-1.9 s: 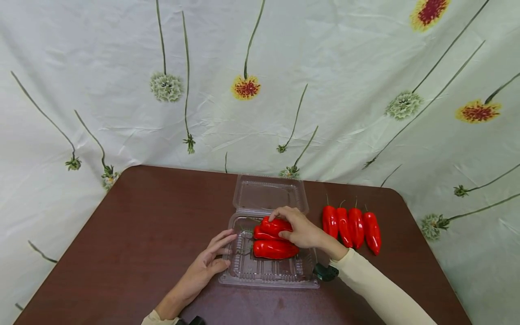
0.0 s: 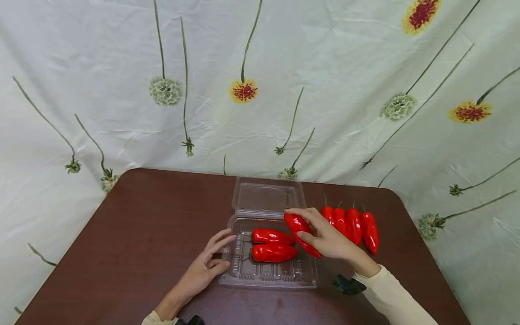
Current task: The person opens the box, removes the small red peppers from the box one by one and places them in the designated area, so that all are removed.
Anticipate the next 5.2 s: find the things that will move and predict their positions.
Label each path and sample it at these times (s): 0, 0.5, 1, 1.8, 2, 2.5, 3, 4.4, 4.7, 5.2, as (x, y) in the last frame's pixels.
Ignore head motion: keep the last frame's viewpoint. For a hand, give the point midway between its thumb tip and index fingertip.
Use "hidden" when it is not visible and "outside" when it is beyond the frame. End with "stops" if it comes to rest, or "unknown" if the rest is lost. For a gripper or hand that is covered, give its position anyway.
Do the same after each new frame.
small red pepper: (302, 234) (324, 241) (331, 250) (334, 266) (335, 268) (337, 271) (337, 268) (337, 267) stops
right hand: (281, 223) (304, 228) (318, 243) (319, 261) (320, 262) (323, 262) (324, 257) (328, 256) (330, 255) (321, 243)

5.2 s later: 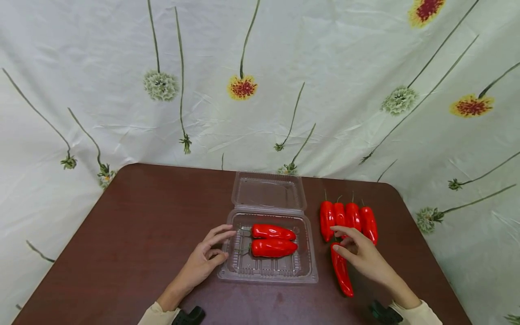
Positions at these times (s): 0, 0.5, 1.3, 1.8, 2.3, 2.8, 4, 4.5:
small red pepper: (274, 247) (274, 247) (272, 248) (270, 247) (269, 249) (275, 243) (341, 238) (354, 253)
right hand: (321, 238) (295, 237) (263, 249) (260, 252) (255, 251) (260, 247) (322, 241) (334, 252)

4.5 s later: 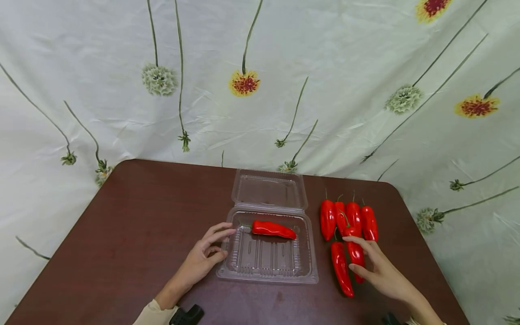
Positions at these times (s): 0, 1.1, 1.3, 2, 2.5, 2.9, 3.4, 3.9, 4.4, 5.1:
small red pepper: (355, 254) (359, 267) (359, 268) (356, 272) (357, 278) (361, 298) stops
right hand: (334, 252) (338, 263) (337, 263) (335, 262) (337, 259) (336, 253) (324, 245) (297, 234) (271, 228) (258, 235)

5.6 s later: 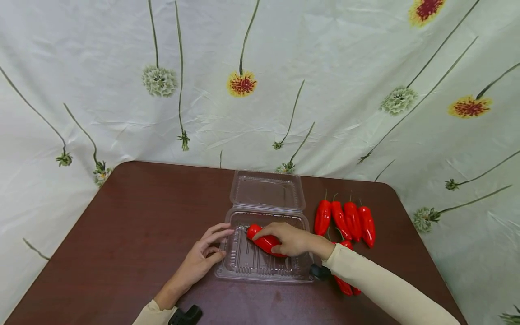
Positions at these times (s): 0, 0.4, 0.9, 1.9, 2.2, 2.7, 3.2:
small red pepper: (266, 241) (267, 241) (273, 238) (324, 230) (339, 237) (365, 256) (370, 269)
right hand: (253, 244) (253, 243) (259, 240) (312, 231) (325, 237) (351, 251) (355, 263)

